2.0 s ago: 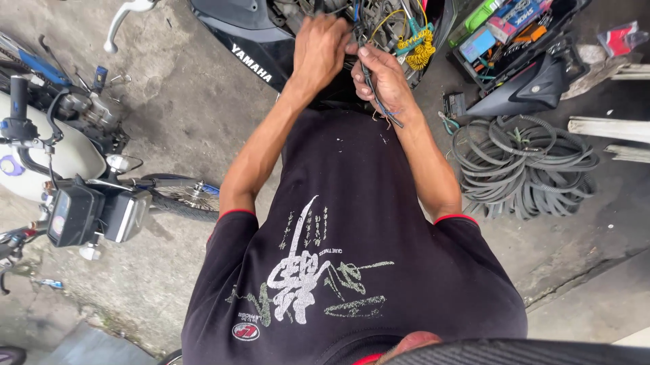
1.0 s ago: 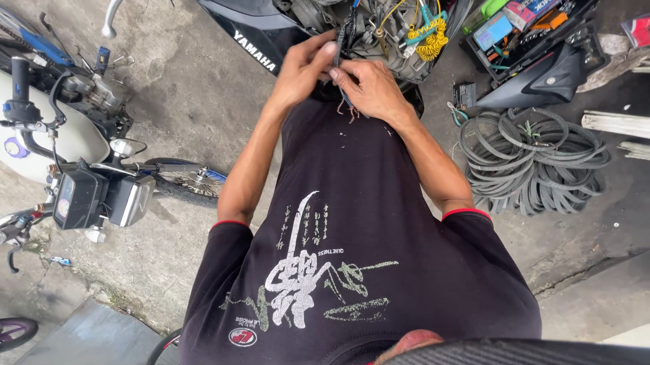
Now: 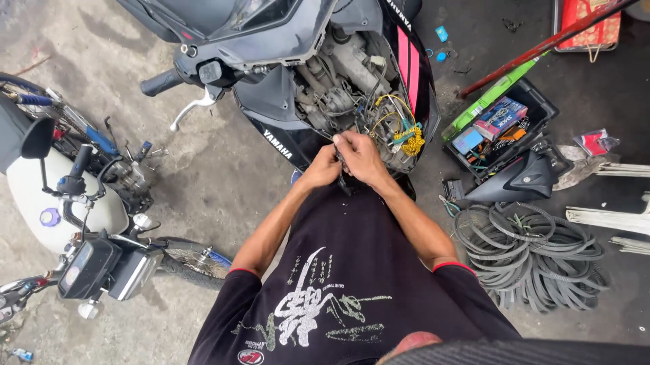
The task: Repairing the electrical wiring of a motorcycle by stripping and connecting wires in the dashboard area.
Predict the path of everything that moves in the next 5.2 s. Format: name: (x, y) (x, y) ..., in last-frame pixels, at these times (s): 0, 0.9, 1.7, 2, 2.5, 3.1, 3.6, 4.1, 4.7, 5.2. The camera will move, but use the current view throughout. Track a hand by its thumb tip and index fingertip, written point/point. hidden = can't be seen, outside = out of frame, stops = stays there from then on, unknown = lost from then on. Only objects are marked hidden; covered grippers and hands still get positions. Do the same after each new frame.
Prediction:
black wire harness with stripped ends: (340, 160) (355, 138) (366, 152) (344, 150) (337, 151) (337, 147) (353, 141) (381, 154) (387, 151) (377, 150)
strip of black electrical tape: hidden hidden (310, 147) (318, 153) (332, 162) (324, 173) (324, 170) (330, 185) (267, 169) hidden
left hand: (351, 157)/(351, 161) (347, 147)/(349, 140) (330, 140)/(334, 134) (349, 171)/(349, 156) (333, 150)/(339, 145) (340, 143)/(337, 124) (339, 149)/(335, 131) (324, 179)/(324, 163) (307, 186)/(307, 178) (366, 177)/(372, 157)
right hand: (337, 136)/(339, 152) (341, 163)/(347, 167) (371, 157)/(364, 165) (336, 158)/(339, 169) (325, 179)/(332, 185) (330, 168)/(340, 163) (361, 138)/(365, 138) (376, 132)/(370, 141) (382, 127)/(372, 134) (375, 124)/(380, 132)

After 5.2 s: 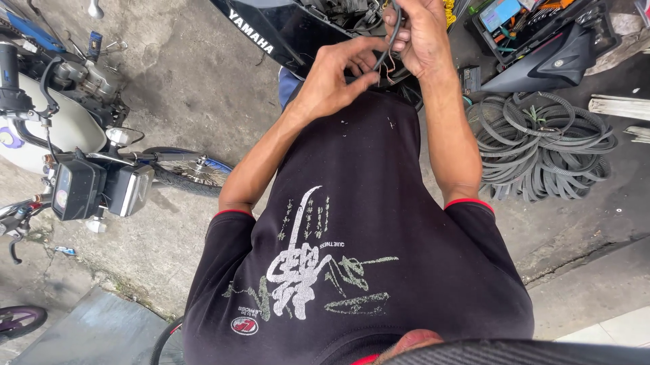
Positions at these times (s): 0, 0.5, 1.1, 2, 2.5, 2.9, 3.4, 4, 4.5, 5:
black wire harness with stripped ends: (394, 35) (372, 31) (376, 31) (361, 23) (361, 11) (361, 24) (371, 29) (335, 24) outside outside
left hand: (378, 77)/(388, 47) (341, 45)/(348, 25) (342, 67)/(358, 49) outside outside/(353, 2) outside outside outside/(328, 19) outside (346, 3)/(352, 3)
right hand: outside/(399, 5) (374, 24)/(370, 16) (380, 10)/(366, 1) (356, 15)/(351, 3) (349, 24)/(361, 46) (362, 1)/outside (367, 7)/(360, 13) (325, 43)/(337, 31) (359, 2)/outside outside

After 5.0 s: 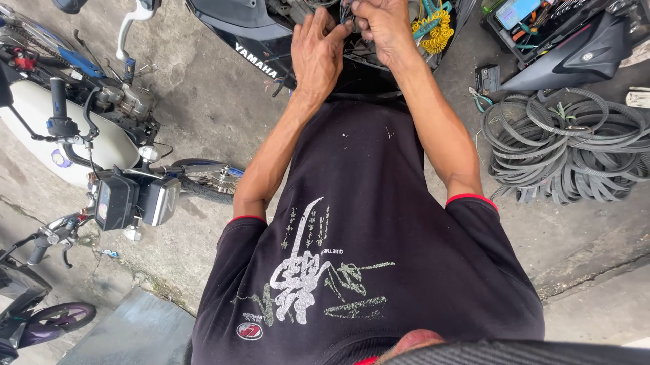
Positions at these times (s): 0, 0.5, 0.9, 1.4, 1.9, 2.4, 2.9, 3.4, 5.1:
black wire harness with stripped ends: (343, 16) (346, 14) (329, 39) (336, 42) (333, 41) (335, 44) (338, 45) (337, 45) hidden
left hand: (340, 29)/(347, 28) (340, 1)/(329, 11) outside (347, 7)/(340, 1) (337, 1)/(337, 2) outside outside (359, 16)/(345, 3) unknown
right hand: (351, 6)/(350, 7) (355, 1)/(376, 7) outside/(374, 8) outside/(374, 7) outside stops

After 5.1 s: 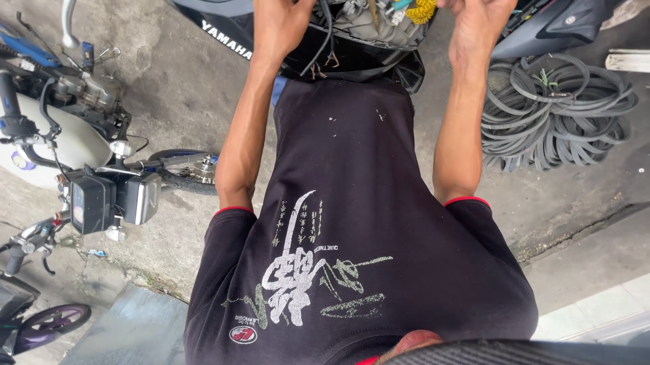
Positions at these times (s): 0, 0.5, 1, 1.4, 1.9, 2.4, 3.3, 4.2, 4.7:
black wire harness with stripped ends: hidden (331, 41) (308, 28) (305, 18) (302, 20) (288, 7) (300, 20) (302, 19) outside
brass test light with yellow coiled cord: (419, 10) (409, 10) (409, 3) outside outside outside outside outside outside

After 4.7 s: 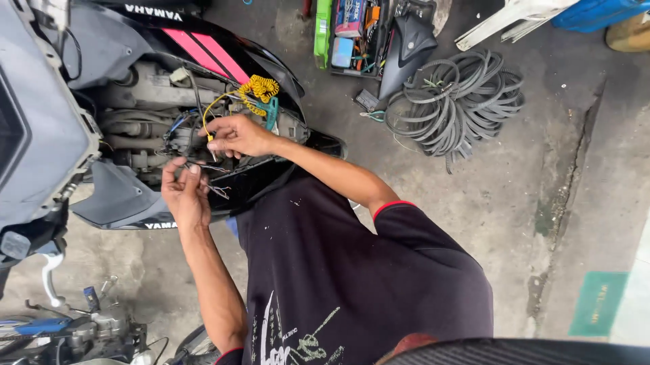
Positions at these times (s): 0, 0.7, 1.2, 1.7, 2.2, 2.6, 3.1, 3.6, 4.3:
black wire harness with stripped ends: (201, 172) (217, 175) stops
brass test light with yellow coiled cord: (247, 99) (251, 110) (258, 141) (254, 141) (243, 146) (249, 137) (248, 139) (242, 147) (240, 153)
left hand: (195, 165)/(182, 160) (206, 166)/(193, 163) (203, 162)/(203, 164) (204, 161)/(202, 160) (204, 160)/(204, 160) (205, 160)/(208, 164) (200, 160)/(201, 164) stops
right hand: (208, 148)/(200, 134) (224, 150)/(226, 147) (267, 142)/(266, 141) (253, 127)/(256, 121) (237, 156)/(243, 136) (241, 147)/(245, 120) (238, 151)/(242, 126) (234, 162)/(236, 140) (230, 169)/(235, 149)

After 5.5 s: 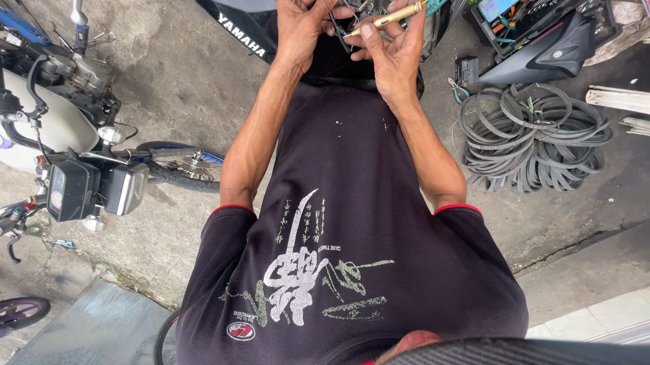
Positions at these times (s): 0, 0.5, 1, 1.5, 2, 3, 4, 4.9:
brass test light with yellow coiled cord: (392, 17) (390, 26) (404, 10) (405, 6) (423, 18) (394, 6) (392, 25) (419, 47)
right hand: (366, 24)/(391, 12) (365, 33)/(387, 21) (382, 15)/outside (384, 10)/outside (400, 22)/(421, 15) outside/(383, 1) (363, 24)/(376, 35) (428, 19)/(403, 17)

